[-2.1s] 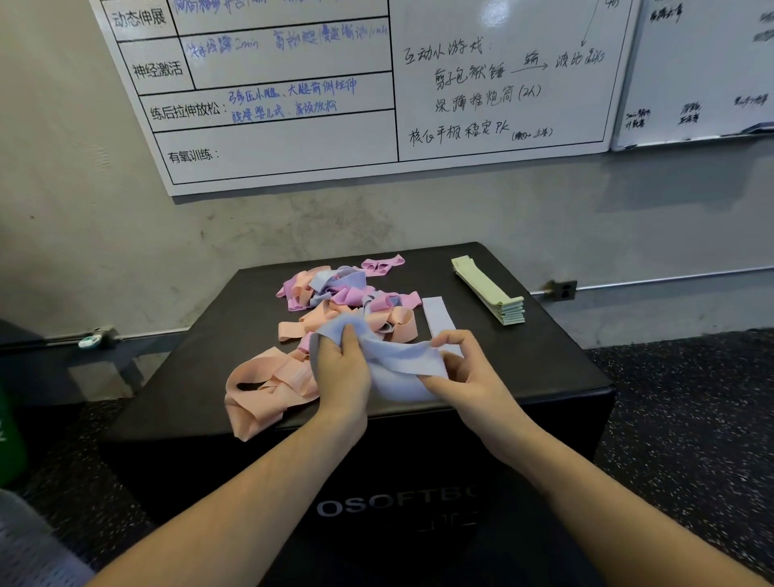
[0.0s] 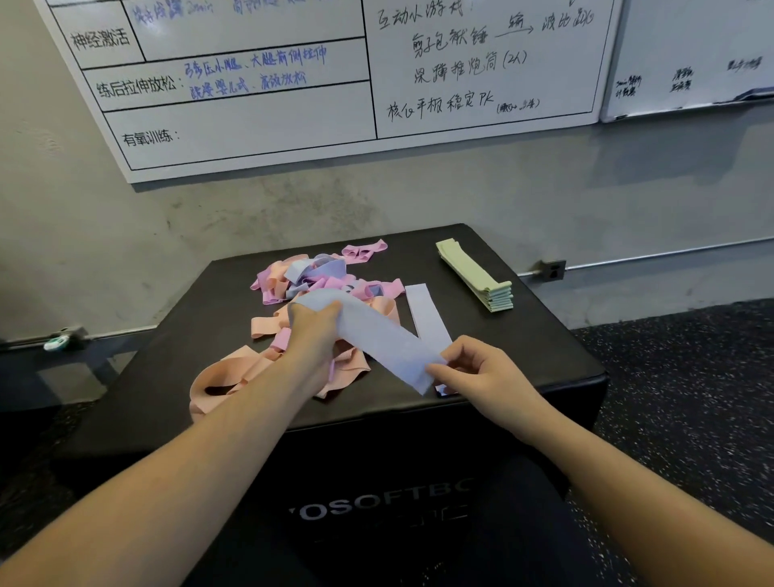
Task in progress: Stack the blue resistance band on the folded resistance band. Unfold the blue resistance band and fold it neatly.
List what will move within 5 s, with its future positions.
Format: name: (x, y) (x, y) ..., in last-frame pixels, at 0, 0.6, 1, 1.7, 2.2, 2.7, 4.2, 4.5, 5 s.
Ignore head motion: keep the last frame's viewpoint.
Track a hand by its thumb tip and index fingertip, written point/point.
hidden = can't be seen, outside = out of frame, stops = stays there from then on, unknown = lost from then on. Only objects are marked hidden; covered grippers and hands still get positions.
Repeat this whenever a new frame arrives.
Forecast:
blue resistance band: (373, 335) (395, 328) (419, 319) (434, 338) (432, 345) stops
right hand: (423, 368)/(435, 373) (440, 375)/(427, 364) (453, 362)/(449, 359) (454, 376)/(449, 372) (453, 378)/(447, 375) (459, 349)/(450, 343) (312, 305)/(306, 297) (338, 305)/(338, 296) (334, 322)/(326, 306)

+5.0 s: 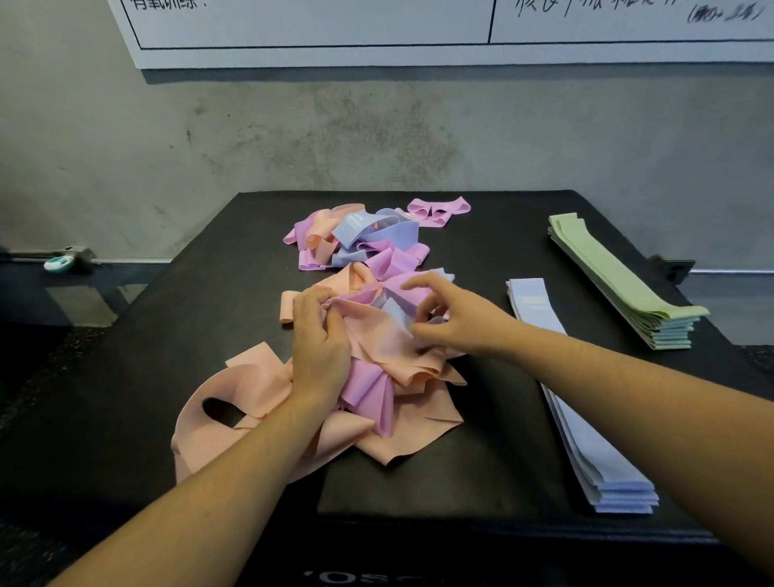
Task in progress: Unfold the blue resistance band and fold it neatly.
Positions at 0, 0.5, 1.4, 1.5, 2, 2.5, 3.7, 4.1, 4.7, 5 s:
blue resistance band: (399, 310) (389, 293) (475, 296) (481, 310) (510, 393) (518, 491) (689, 461) outside (655, 510) (665, 554)
left hand: (329, 308)/(339, 296) (315, 316)/(338, 305) (368, 265)/(376, 261) (396, 267)/(402, 262) (513, 378)/(505, 354) (600, 343)/(535, 396) (558, 469)/(541, 463) outside/(723, 483) (610, 427)/(618, 427) (639, 474)/(658, 494)
right hand: (410, 329)/(400, 300) (410, 300)/(404, 304) (505, 264)/(503, 264) (508, 281)/(512, 282) (553, 348)/(529, 341) (595, 474)/(587, 372) outside unknown

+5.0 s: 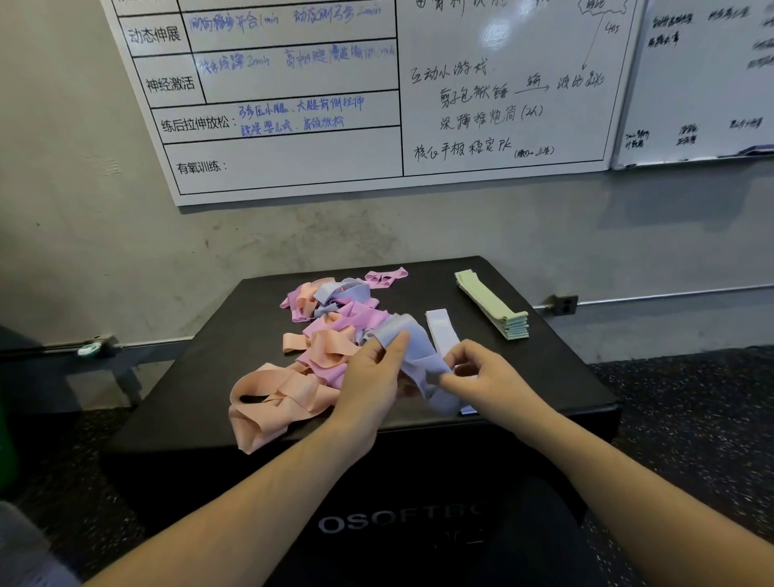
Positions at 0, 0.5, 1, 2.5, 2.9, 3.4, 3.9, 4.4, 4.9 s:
blue resistance band: (415, 355) (416, 342) (424, 367) (423, 375) (435, 378) (426, 375) (412, 362) (433, 356) (445, 345)
left hand: (398, 327)/(409, 337) (409, 332)/(409, 332) (407, 332)/(409, 325) (384, 338)/(397, 346) (407, 352)/(419, 346) (379, 344)/(393, 347) (367, 337)/(374, 334) (391, 332)/(403, 321) (416, 303)/(420, 304)
right hand: (436, 379)/(444, 376) (442, 373)/(435, 374) (443, 367)/(447, 375) (462, 392)/(457, 378) (476, 369)/(494, 371) (459, 393)/(491, 406) (480, 389)/(483, 379) (475, 422)/(473, 382) (486, 382)/(482, 380)

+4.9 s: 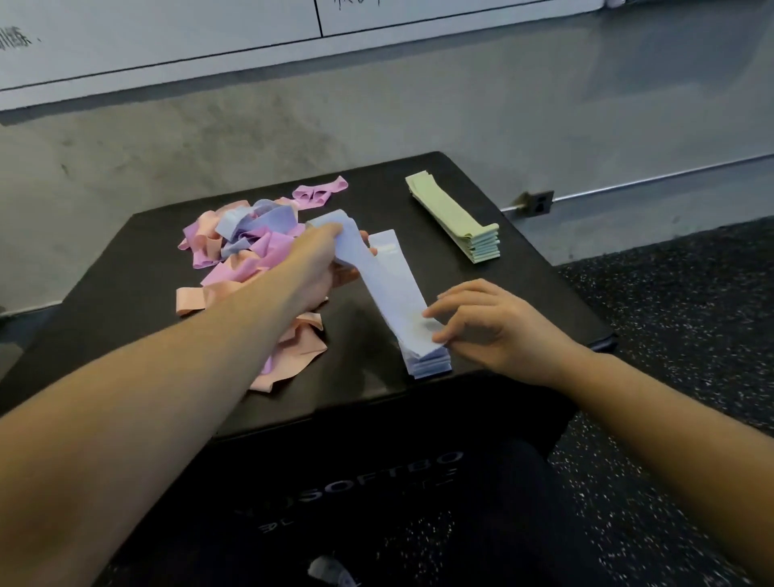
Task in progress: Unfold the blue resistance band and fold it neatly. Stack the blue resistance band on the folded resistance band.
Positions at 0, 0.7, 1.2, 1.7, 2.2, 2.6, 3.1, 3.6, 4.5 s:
blue resistance band: (387, 288) (406, 292) (408, 292) (418, 326) stops
blue resistance band: hidden (292, 278) (292, 278) (292, 278) (292, 278) (299, 274) (326, 267) (328, 280) (344, 358)
left hand: (342, 230)/(347, 230) (379, 233)/(377, 224) (368, 237)/(369, 232) (301, 306)/(284, 268) (268, 315)/(248, 284) (266, 313)/(251, 294) (260, 308)/(257, 280) (265, 271)/(269, 267) (239, 256)/(255, 271)
right hand: (443, 344)/(437, 341) (433, 358)/(429, 350) (441, 324)/(431, 316) (376, 293)/(364, 284) (282, 270)/(286, 262) (279, 290)/(295, 295) (326, 266)/(334, 255) (311, 256)/(327, 237) (294, 309)/(301, 252)

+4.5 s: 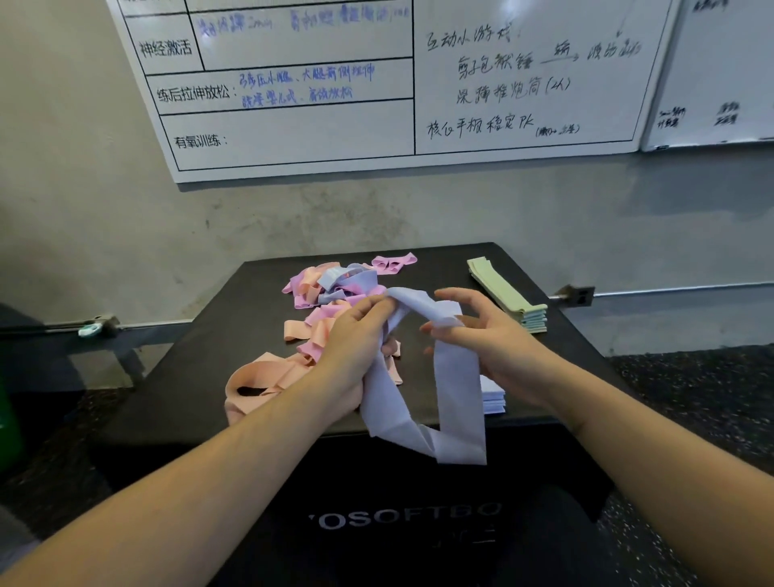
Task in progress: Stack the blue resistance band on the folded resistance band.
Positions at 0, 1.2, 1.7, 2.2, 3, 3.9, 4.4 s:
blue resistance band: (435, 378) (455, 365) (454, 356) (460, 398) (440, 384) (432, 376) (438, 394)
left hand: (395, 296)/(407, 305) (424, 356)/(433, 368) (474, 362)/(458, 346) (448, 330)/(463, 332) (397, 336)/(395, 342) (393, 343)/(387, 349) (402, 343)/(384, 336)
right hand: (428, 330)/(430, 299) (511, 305)/(478, 313) (464, 284)/(455, 269) (450, 331)/(483, 302) (471, 431)/(482, 429) (469, 408)/(489, 410) (498, 401)/(503, 395)

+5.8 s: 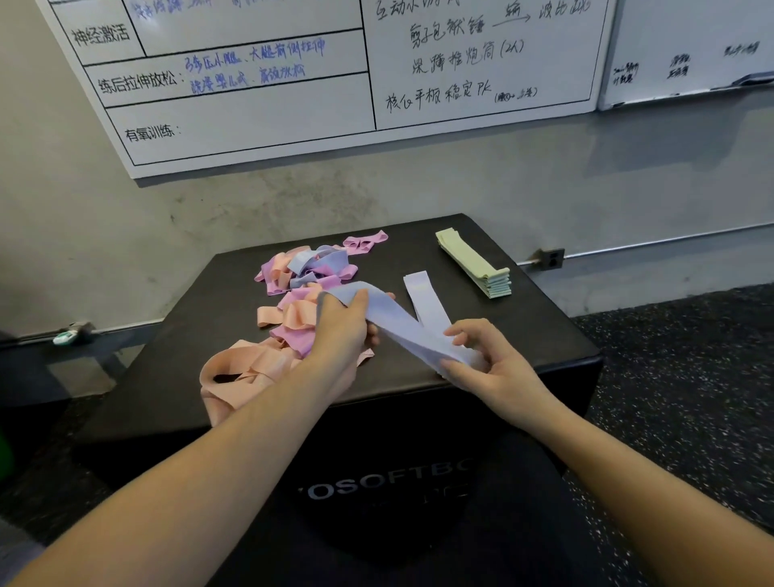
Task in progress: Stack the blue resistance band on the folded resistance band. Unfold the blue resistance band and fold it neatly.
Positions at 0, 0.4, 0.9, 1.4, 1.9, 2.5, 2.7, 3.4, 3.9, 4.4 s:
blue resistance band: (402, 327) (423, 305) (426, 297) (435, 315) (437, 329) stops
blue resistance band: (318, 260) (318, 260) (318, 260) (318, 260) (318, 260) (318, 260) (318, 260) (346, 269) (364, 275) (371, 299)
left hand: (355, 296)/(355, 295) (377, 286)/(368, 277) (401, 276)/(394, 267) (414, 274)/(413, 272) (388, 280)/(391, 277) (319, 307)/(328, 304) (319, 307)/(327, 304) (327, 300)/(321, 288) (377, 287)/(370, 258) (377, 285)/(381, 283)
right hand: (440, 366)/(445, 338) (485, 354)/(477, 331) (471, 334)/(464, 326) (457, 353)/(447, 353) (427, 306)/(418, 306) (352, 277)/(339, 264) (338, 268)/(324, 244) (358, 258)/(345, 248) (376, 248)/(357, 233) (375, 250)/(381, 222)

